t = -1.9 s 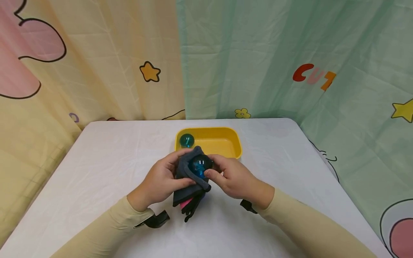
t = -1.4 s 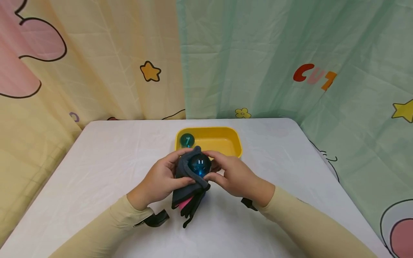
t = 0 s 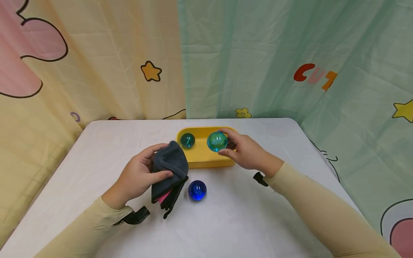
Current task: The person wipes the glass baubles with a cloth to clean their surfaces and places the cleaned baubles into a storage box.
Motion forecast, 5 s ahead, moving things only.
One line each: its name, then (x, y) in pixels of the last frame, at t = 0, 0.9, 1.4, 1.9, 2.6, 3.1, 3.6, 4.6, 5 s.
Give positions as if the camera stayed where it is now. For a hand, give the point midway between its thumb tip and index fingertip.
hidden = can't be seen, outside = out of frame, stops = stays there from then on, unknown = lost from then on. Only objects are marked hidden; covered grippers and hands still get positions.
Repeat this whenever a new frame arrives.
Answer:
dark grey cleaning cloth: (170, 174) (162, 177) (164, 177) (166, 178) (166, 179) (168, 178) (168, 181) (169, 182) (175, 186)
teal glass bauble: (217, 142) (207, 138) (205, 144) (204, 144) (207, 144) (204, 140) stops
dark blue glass bauble: (197, 191) (197, 191) (197, 191) (197, 191) (197, 191) (197, 191) (198, 191) (199, 188) (193, 172)
left hand: (169, 160) (162, 164) (164, 165) (166, 166) (167, 167) (169, 167) (169, 168) (170, 171) (178, 172)
right hand: (215, 145) (204, 141) (202, 144) (202, 144) (201, 139) (190, 188) (195, 196) (196, 189) (191, 176)

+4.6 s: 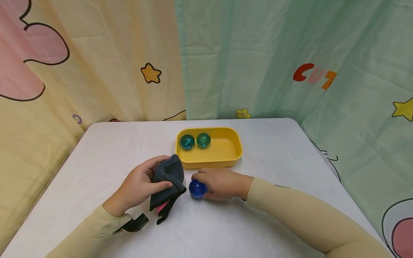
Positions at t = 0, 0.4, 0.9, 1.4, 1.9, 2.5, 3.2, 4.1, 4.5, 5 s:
dark grey cleaning cloth: (168, 183) (174, 186) (179, 184) (182, 186) (181, 184) (182, 184) (183, 185) stops
dark blue glass bauble: (197, 188) (191, 172) (191, 171) (191, 171) (191, 171) (190, 170) (192, 170) (193, 171) stops
left hand: (170, 171) (177, 172) (183, 170) (186, 171) (185, 171) (185, 169) (186, 170) (188, 170) stops
right hand: (195, 189) (190, 176) (190, 173) (191, 171) (193, 173) (192, 171) (193, 172) (195, 173) (193, 171) (195, 174)

